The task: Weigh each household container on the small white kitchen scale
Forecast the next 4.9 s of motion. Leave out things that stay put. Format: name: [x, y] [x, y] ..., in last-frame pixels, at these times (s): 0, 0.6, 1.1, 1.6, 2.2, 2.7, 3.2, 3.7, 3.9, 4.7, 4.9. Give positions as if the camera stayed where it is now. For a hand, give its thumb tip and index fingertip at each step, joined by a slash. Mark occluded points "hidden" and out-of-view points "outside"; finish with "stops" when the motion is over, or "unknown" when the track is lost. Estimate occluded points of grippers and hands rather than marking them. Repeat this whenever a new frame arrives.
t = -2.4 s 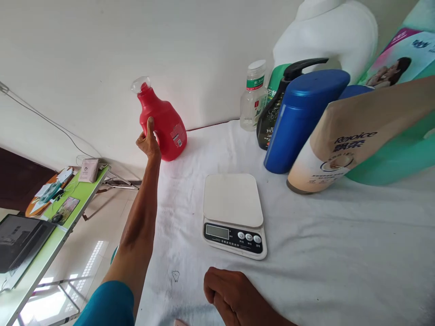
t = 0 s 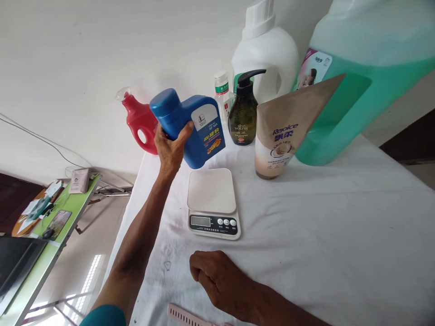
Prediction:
blue plastic bottle: [192, 129] [196, 166] [197, 168] [198, 167] [198, 167] [198, 167] [201, 166] [158, 148] [153, 143] [153, 140] [152, 138]
left hand: [193, 123]/[180, 122] [191, 165]/[179, 162] [196, 172]/[182, 167] [159, 180]/[169, 187] [163, 177]/[170, 187] [162, 178]/[172, 187] [207, 181]/[192, 170] [163, 150]/[155, 148] [156, 141]/[147, 141] [156, 140]/[140, 142] [163, 126]/[140, 121]

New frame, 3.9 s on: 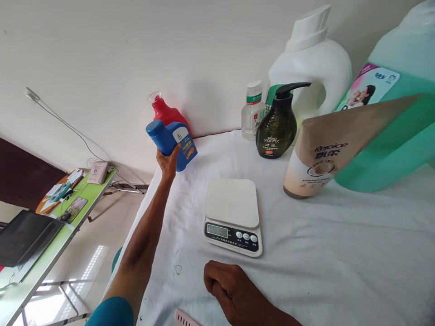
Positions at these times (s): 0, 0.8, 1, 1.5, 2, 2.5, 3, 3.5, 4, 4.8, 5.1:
dark green pump bottle: [276, 129] [276, 129] [276, 129] [276, 129] [272, 118] [225, 147] [218, 172] stops
left hand: [179, 143]/[170, 142] [179, 141]/[163, 142] [191, 128]/[169, 122] [282, 128]/[270, 114] [281, 126]/[267, 119] [248, 155]/[221, 140] [241, 184]/[217, 164] [189, 164]/[197, 166] [180, 175]/[188, 185] [184, 176]/[188, 186] [182, 176]/[188, 181]

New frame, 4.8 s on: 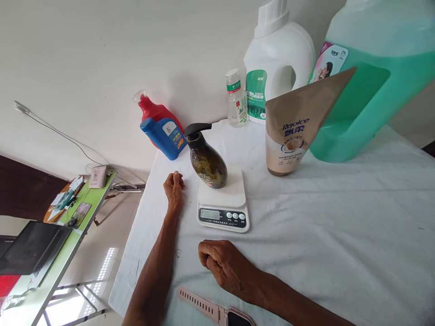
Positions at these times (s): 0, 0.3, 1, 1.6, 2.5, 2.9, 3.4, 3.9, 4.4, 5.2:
dark green pump bottle: [208, 162] [208, 162] [208, 161] [189, 124] [192, 122] stops
small clear bottle with white cap: [237, 100] [237, 100] [237, 100] [237, 100] [237, 100] [237, 100] [242, 96] [225, 128] [205, 165] [206, 166]
left hand: [177, 169]/[182, 178] [174, 169]/[181, 174] [230, 167]/[205, 152] [197, 116]/[182, 119] [194, 110]/[170, 101] [249, 93]/[226, 83] [248, 89]/[236, 89] unknown
right hand: [210, 263]/[211, 267] [211, 263]/[211, 268] [212, 262]/[211, 268] [212, 265]/[212, 269] [211, 267]/[210, 271] [199, 266]/[202, 271] unknown

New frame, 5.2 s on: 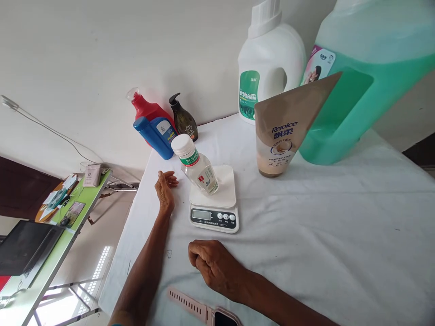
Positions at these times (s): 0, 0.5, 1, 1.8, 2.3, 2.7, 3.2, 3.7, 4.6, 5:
small clear bottle with white cap: [198, 168] [198, 168] [198, 168] [198, 168] [198, 168] [198, 168] [198, 168] [196, 168] [178, 134] [177, 133]
left hand: [158, 169]/[174, 172] [162, 172]/[177, 177] [176, 171]/[180, 179] [176, 171]/[181, 180] [173, 172]/[183, 180] [171, 173]/[184, 180] [168, 182]/[182, 169] [200, 185]/[178, 149] [184, 129]/[175, 131] [184, 120]/[167, 124]

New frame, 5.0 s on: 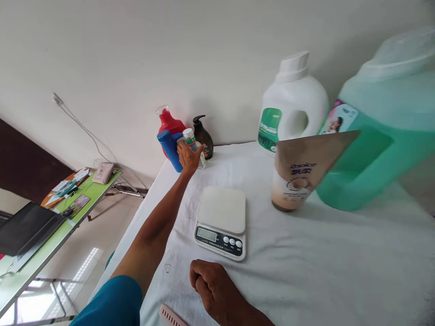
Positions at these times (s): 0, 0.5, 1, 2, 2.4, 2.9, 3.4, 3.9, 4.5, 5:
beige Rejoice tube: [300, 172] [300, 170] [234, 146] [213, 176] [213, 176] [213, 176] [213, 176] [213, 176] [219, 175] [169, 162]
left hand: [204, 138]/[187, 139] [316, 200]/[294, 180] [249, 172]/[244, 165] [176, 184]/[191, 187] [178, 190]/[191, 197] [180, 191]/[192, 198] [186, 192]/[194, 199] [200, 201]/[195, 187] [230, 207]/[219, 193] [183, 180]/[176, 176]

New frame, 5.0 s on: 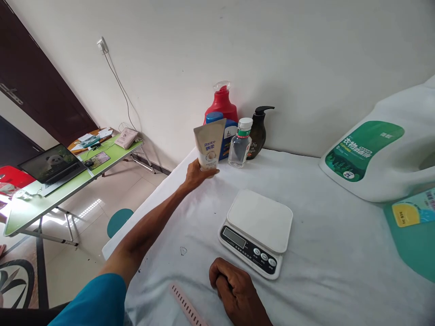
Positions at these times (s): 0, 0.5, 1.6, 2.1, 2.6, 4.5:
beige Rejoice tube: [210, 147] [198, 136] stops
large white detergent jug: [387, 149] [387, 149] [387, 149] outside outside [297, 172]
left hand: [219, 171]/[211, 164] [210, 159]/[201, 152] [262, 156]/[244, 139] outside outside [221, 156]/[232, 170]

